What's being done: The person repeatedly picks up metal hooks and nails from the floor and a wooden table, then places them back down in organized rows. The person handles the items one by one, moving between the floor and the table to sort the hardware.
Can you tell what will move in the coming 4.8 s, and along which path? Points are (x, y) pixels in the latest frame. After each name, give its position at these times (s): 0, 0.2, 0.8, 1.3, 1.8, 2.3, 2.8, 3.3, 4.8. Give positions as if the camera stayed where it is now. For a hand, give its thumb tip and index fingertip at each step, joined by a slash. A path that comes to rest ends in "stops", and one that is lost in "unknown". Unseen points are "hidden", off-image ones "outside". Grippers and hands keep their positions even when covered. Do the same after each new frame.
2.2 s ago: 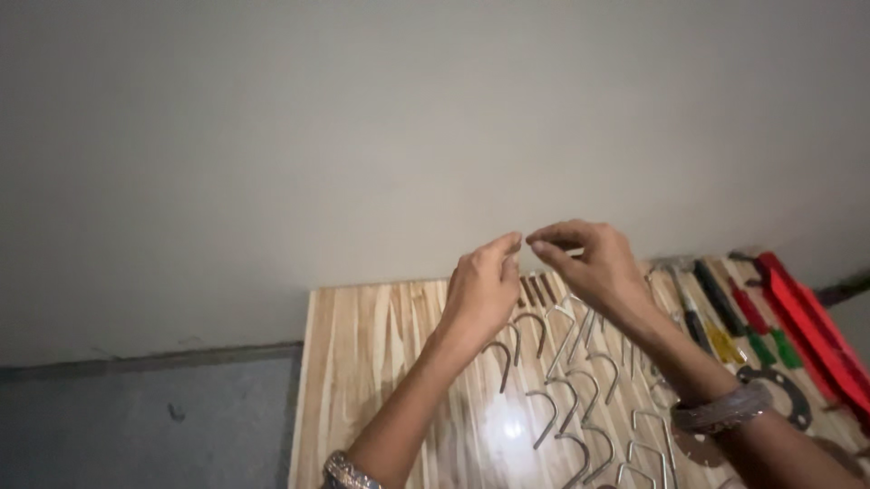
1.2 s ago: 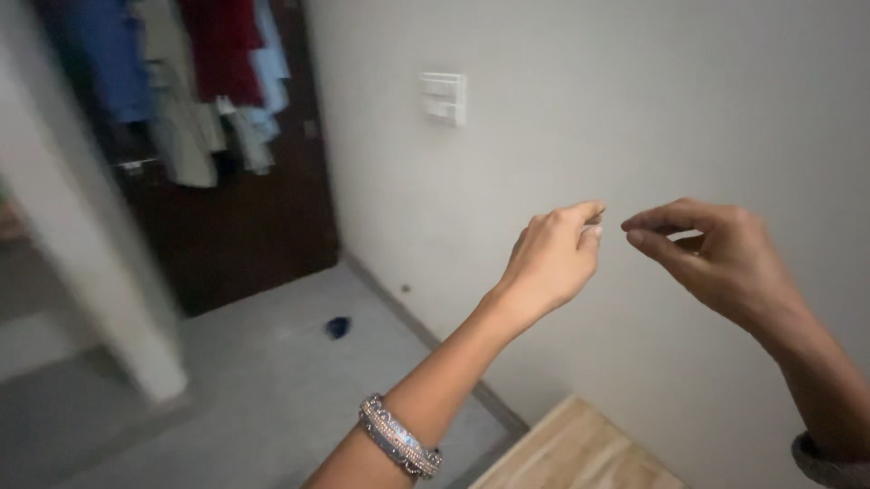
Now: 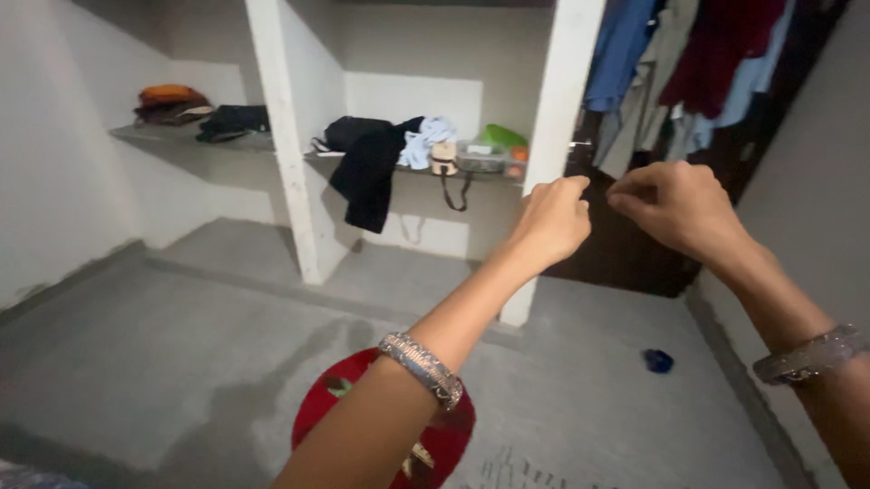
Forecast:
left hand: (585, 200)/(586, 178) (550, 187)/(552, 168) (519, 148)/(525, 144) (491, 124)/(497, 123) (518, 117)/(527, 113) (570, 137)/(583, 137) (596, 178)/(608, 181) (605, 276)/(619, 281) outside
right hand: (615, 202)/(617, 192) (575, 189)/(575, 180) (536, 148)/(538, 140) (511, 124)/(516, 118) (538, 126)/(542, 124) (586, 136)/(592, 134) (610, 183)/(619, 183) (606, 281)/(617, 283) outside

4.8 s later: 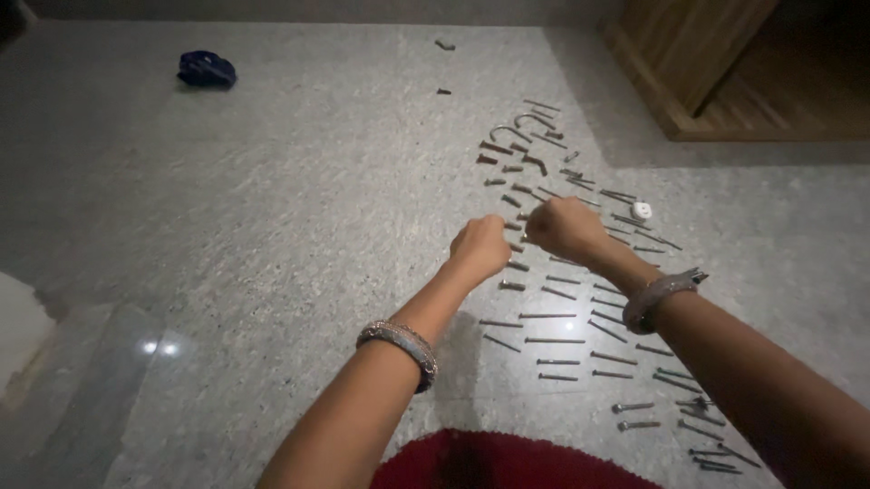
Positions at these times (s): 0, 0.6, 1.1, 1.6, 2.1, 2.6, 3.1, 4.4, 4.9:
short metal bolt: (513, 285) (513, 285) (519, 271) (526, 274) (519, 246) (521, 140) outside hidden hidden
left hand: (498, 243)/(500, 234) (502, 273)/(497, 268) (507, 277)/(505, 273) (509, 280)/(505, 276) (505, 269)/(505, 264) (503, 182)/(499, 171) (523, 12)/(523, 25) unknown
right hand: (533, 235)/(532, 231) (527, 273)/(525, 268) (518, 274)/(527, 269) (522, 276)/(531, 273) (530, 252)/(531, 243) (522, 150)/(528, 143) outside unknown

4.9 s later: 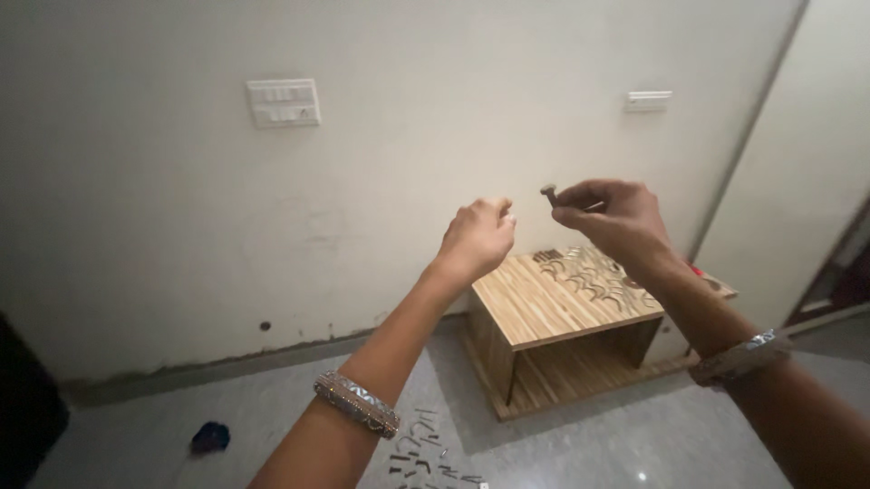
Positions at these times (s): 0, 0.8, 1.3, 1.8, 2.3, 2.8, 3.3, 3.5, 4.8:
short metal bolt: (551, 197) (777, 221) outside outside outside (826, 162) (791, 148) (773, 147) (622, 136)
left hand: (510, 219)/(507, 207) (733, 242)/(721, 221) outside outside/(867, 226) (824, 195)/(814, 187) (802, 178)/(795, 171) (770, 161)/(764, 156) (754, 158)/(747, 154) (616, 144)/(611, 143)
right hand: (559, 212)/(561, 199) (784, 245)/(780, 226) outside outside outside/(869, 179) (828, 174)/(828, 165) (794, 157)/(795, 152) (774, 155)/(774, 150) (625, 141)/(623, 137)

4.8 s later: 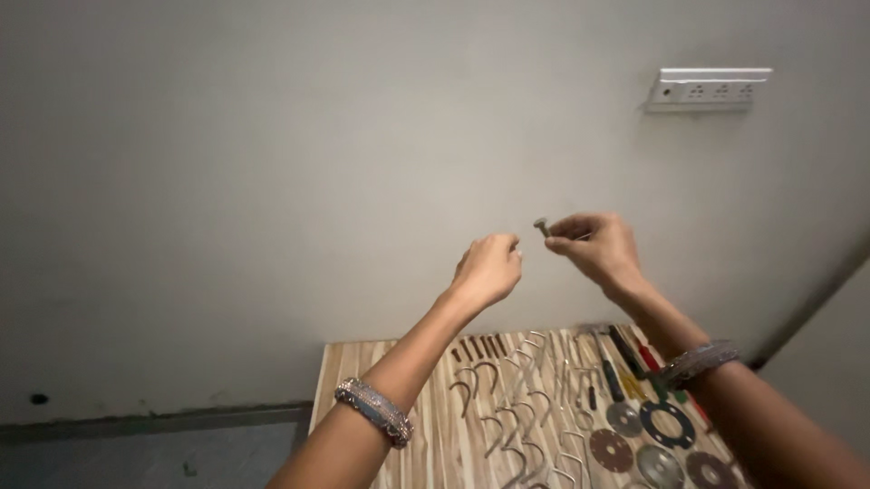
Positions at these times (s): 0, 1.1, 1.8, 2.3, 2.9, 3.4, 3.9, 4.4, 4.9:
short metal bolt: (544, 228) (460, 256) (460, 315) (455, 327) (453, 331) (469, 330) stops
left hand: (518, 252)/(517, 242) (465, 282)/(466, 277) (463, 343)/(465, 342) (462, 351)/(462, 346) (459, 353)/(459, 352) (456, 351)/(458, 351) (454, 327)/(455, 320) (454, 276)/(459, 267) (438, 236)/(441, 225)
right hand: (550, 242)/(553, 230) (478, 285)/(483, 283) (477, 339)/(480, 337) (471, 348)/(475, 346) (468, 350)/(473, 350) (466, 346)/(473, 343) (460, 322)/(463, 323) (465, 270)/(465, 266) (462, 238)/(461, 236)

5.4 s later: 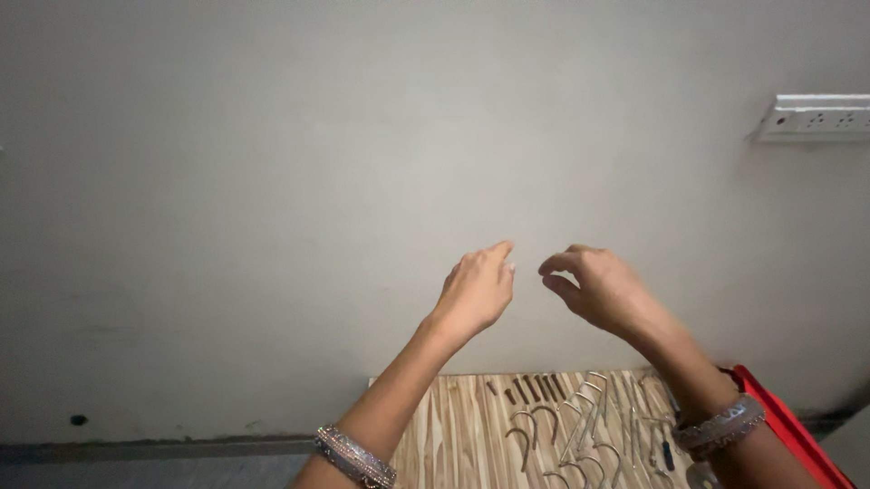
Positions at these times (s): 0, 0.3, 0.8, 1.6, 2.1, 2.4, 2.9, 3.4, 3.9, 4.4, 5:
left hand: (511, 263)/(509, 245) (502, 265)/(501, 244) (379, 303)/(375, 283) unknown
right hand: (547, 281)/(546, 272) (531, 278)/(525, 265) (409, 304)/(401, 289) outside unknown

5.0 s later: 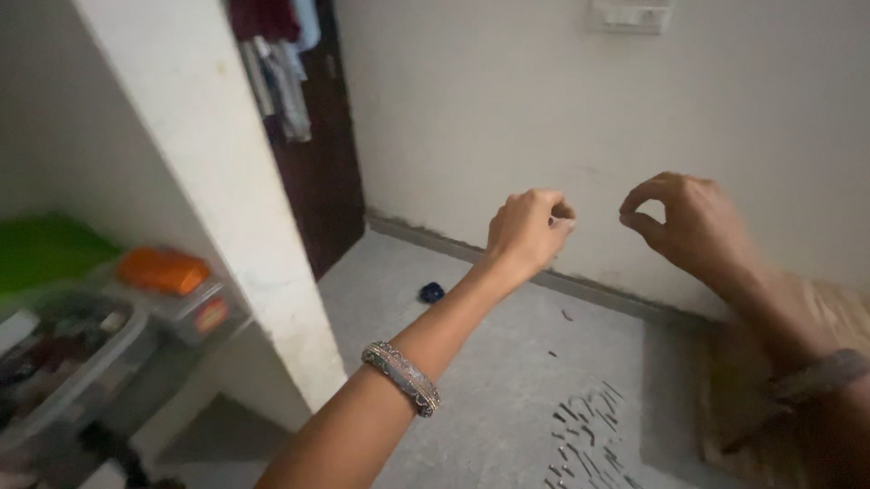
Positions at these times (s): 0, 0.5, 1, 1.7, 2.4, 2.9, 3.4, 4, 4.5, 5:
short metal bolt: hidden (585, 485) (585, 485) (585, 485) (585, 485) (585, 485) (585, 485) (623, 481) (623, 464) (639, 447)
left hand: (570, 224)/(567, 222) (662, 281)/(660, 274) (673, 361)/(674, 352) (630, 457)/(634, 454) (609, 477)/(614, 473) (609, 479)/(614, 473) (615, 481)/(615, 477) (613, 480)/(611, 479) (610, 470)/(611, 464) (625, 445)/(627, 441)
right hand: (626, 220)/(625, 211) (706, 285)/(708, 279) (702, 361)/(702, 357) (635, 455)/(635, 451) (626, 485)/(628, 487) (627, 485)/(625, 479) (623, 488)/(625, 484) (622, 483)/(628, 484) (624, 469)/(626, 466) (637, 448)/(639, 447)

